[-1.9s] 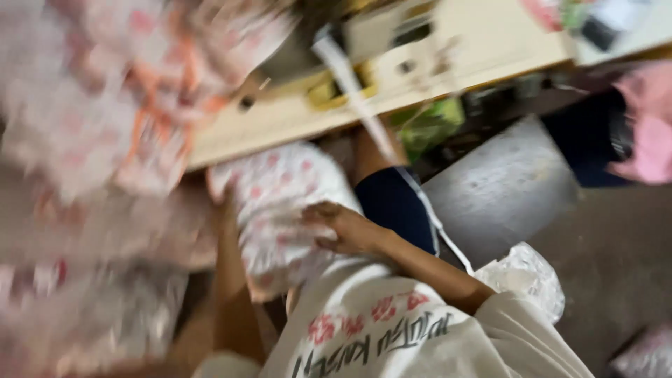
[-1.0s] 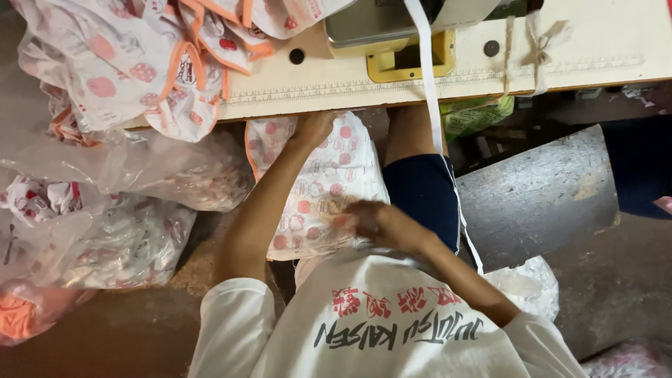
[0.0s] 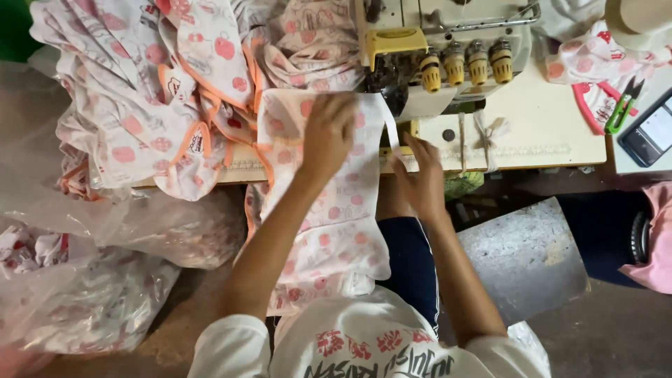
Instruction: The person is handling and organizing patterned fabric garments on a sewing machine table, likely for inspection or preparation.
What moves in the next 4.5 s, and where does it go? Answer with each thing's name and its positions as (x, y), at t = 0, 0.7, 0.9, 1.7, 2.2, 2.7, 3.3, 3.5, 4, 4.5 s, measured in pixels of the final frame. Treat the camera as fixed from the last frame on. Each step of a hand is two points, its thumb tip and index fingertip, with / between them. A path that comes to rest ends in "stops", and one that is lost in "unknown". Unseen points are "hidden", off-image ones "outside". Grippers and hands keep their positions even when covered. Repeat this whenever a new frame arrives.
pink-print garment with orange trim: (328, 200) (334, 187) (327, 186) (316, 168) (303, 121) (307, 122) (303, 126) (303, 126) (317, 151) (297, 108)
white elastic strip: (392, 131) (381, 153) (377, 157) (376, 157) (377, 125) (380, 123) (378, 159) (373, 150) (375, 159) (373, 128)
left hand: (351, 110)/(360, 100) (342, 129)/(344, 111) (283, 190)/(268, 194) (234, 182)/(230, 197) (195, 83)/(183, 103) (308, 199)/(295, 194) (271, 195)/(266, 191) (271, 194)/(267, 191) (242, 197)/(242, 212) (210, 112)/(203, 132)
right hand: (396, 159)/(397, 146) (384, 232)/(375, 237) (380, 257)/(378, 251) (384, 228)/(376, 212) (383, 146)/(380, 139) (382, 137)/(392, 132) (387, 223)/(382, 237) (381, 203)/(375, 213) (385, 231)/(377, 225) (381, 149)/(380, 144)

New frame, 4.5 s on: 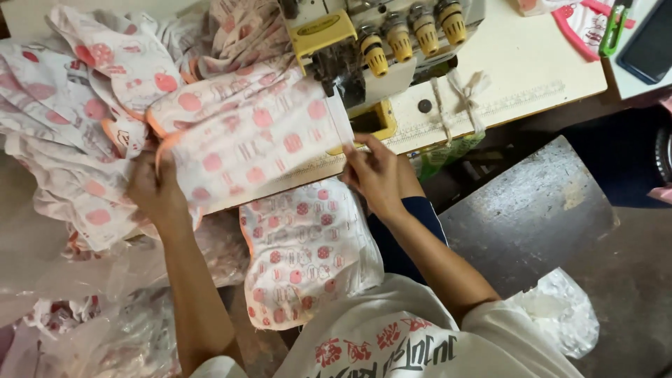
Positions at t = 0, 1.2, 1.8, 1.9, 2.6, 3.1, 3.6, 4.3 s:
pink-print garment with orange trim: (252, 126) (256, 91) (256, 91) (256, 91) (256, 91) (256, 91) (256, 113) hidden
white elastic strip: (341, 121) (349, 142) (339, 145) (339, 141) (348, 136) (356, 137) (373, 128) (356, 131)
bunch of pink-print garments: (84, 121) (126, 137) (104, 145) (110, 145) (80, 215) (92, 202) (105, 238) (80, 251)
left hand: (167, 154)/(168, 174) (131, 97)/(31, 75) (11, 145)/outside (4, 187)/outside (58, 270)/(13, 285) (69, 185)/(66, 189) (88, 242)/(82, 236) unknown
right hand: (347, 147)/(344, 141) (378, 188)/(374, 190) (361, 185)/(359, 188) (362, 180)/(363, 187) (374, 176)/(376, 190) (387, 180)/(385, 187) (410, 177)/(409, 188) (446, 204)/(449, 195)

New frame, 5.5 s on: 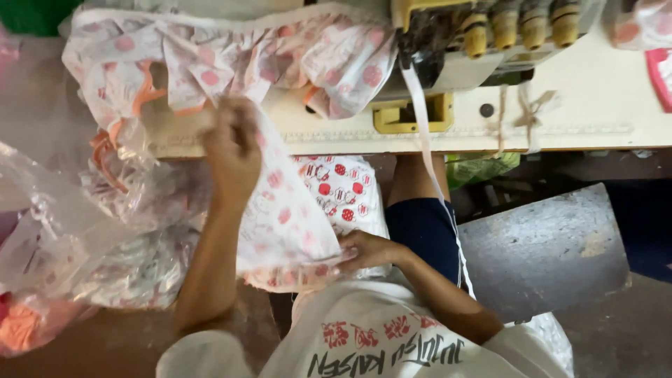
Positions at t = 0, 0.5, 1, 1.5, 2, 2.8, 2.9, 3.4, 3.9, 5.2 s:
pink-print garment with orange trim: (278, 205) (347, 182) (347, 184) (339, 160) (334, 162) (308, 95) (310, 86) (331, 94) (325, 93) (305, 46)
white elastic strip: (421, 116) (420, 129) (406, 132) (399, 143) (402, 152) (409, 98) (408, 98) (422, 105) (401, 115) (413, 114)
left hand: (256, 130)/(258, 116) (386, 78)/(384, 83) (387, 76)/(386, 78) (297, 153)/(278, 151) (261, 198)/(259, 211) (198, 47)/(194, 60) (185, 33)/(186, 36) (306, 166)/(295, 165) (303, 165)/(292, 156) (230, 29)/(216, 18)
right hand: (337, 271)/(334, 262) (422, 181)/(423, 172) (410, 181)/(397, 179) (401, 248)/(393, 246) (401, 254)/(393, 248) (407, 124)/(406, 114) (410, 123)/(413, 115) (419, 118)/(405, 129) (396, 168)/(400, 158) (414, 169)/(408, 175)

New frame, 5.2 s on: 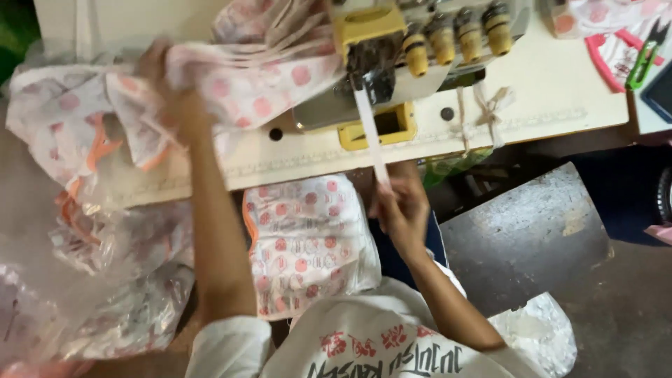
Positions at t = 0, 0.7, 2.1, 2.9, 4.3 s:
pink-print garment with orange trim: (262, 73) (178, 89) stops
pink-print garment with orange trim: (310, 244) (304, 249) (270, 261) (324, 218) (308, 163)
white elastic strip: (371, 136) (369, 161) (386, 149) (375, 147) (376, 138)
left hand: (183, 69)/(167, 59) (324, 187)/(324, 182) (221, 80)/(229, 65) (359, 121)/(363, 105) (196, 173)/(194, 181)
right hand: (384, 185)/(379, 191) (435, 228)/(431, 226) (342, 290)/(341, 284) (385, 201)/(376, 202) (383, 187)/(377, 175)

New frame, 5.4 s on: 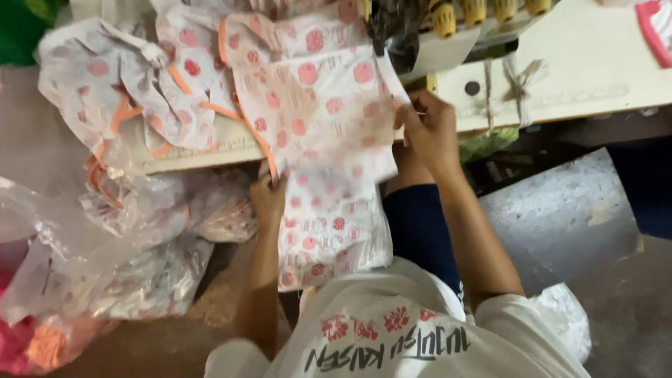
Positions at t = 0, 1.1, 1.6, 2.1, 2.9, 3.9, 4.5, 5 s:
pink-print garment with orange trim: (310, 100) (314, 112) (282, 67) (296, 39) (200, 20) stops
pink-print garment with orange trim: (331, 236) (331, 236) (331, 236) (331, 236) (322, 216) (311, 173) (325, 182) (337, 151)
white elastic strip: (392, 82) (391, 122) (385, 75) (401, 106) (401, 106) (401, 106) (400, 87) (389, 134)
left hand: (288, 169)/(280, 184) (249, 174)/(249, 193) (205, 90)/(209, 112) (269, 19)/(244, 8) (349, 155)/(353, 152) (322, 41)/(331, 42) (372, 91)/(381, 72) (314, 119)/(309, 120)
right hand: (397, 105)/(396, 111) (398, 186)/(389, 183) (387, 98)/(379, 98) (425, 157)/(436, 129) (390, 221)/(395, 186) (359, 250)/(378, 252) (411, 112)/(399, 131) (391, 228)/(383, 225)

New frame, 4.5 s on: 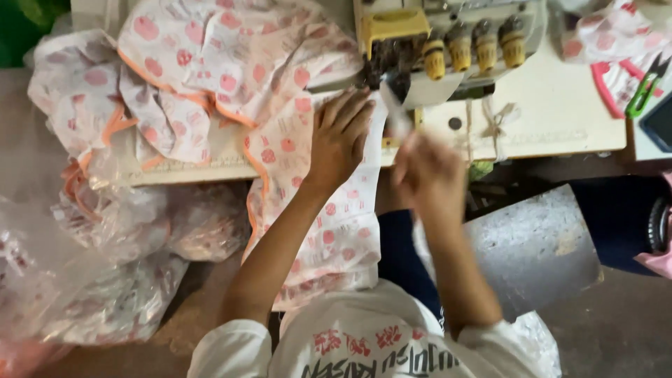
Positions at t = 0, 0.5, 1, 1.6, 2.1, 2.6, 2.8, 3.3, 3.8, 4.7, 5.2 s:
pink-print garment with orange trim: (326, 200) (335, 172) (325, 164) (314, 136) (320, 115) (314, 127) (309, 113) (306, 114) (309, 133) (295, 67) (265, 112)
white elastic strip: (396, 116) (380, 158) (379, 161) (381, 131) (388, 132) (388, 115) (386, 136) (377, 132) (384, 142) (382, 136) (389, 159)
left hand: (368, 117)/(377, 101) (311, 139)/(307, 140) (252, 213)/(246, 229) (202, 118)/(200, 138) (240, 174)/(237, 168) (275, 189)/(263, 202) (272, 185)/(262, 194) (265, 194)/(261, 206) (233, 159)/(234, 175) (220, 52)/(199, 15) (282, 174)/(273, 165)
right hand: (406, 139)/(394, 155) (380, 248)/(371, 245) (386, 260)/(377, 260) (387, 180)/(384, 166) (394, 179)/(393, 163) (386, 144)/(392, 148) (386, 193)/(386, 206) (370, 184)/(368, 189) (388, 202)/(382, 195) (394, 199)/(389, 203) (408, 234)/(402, 241)

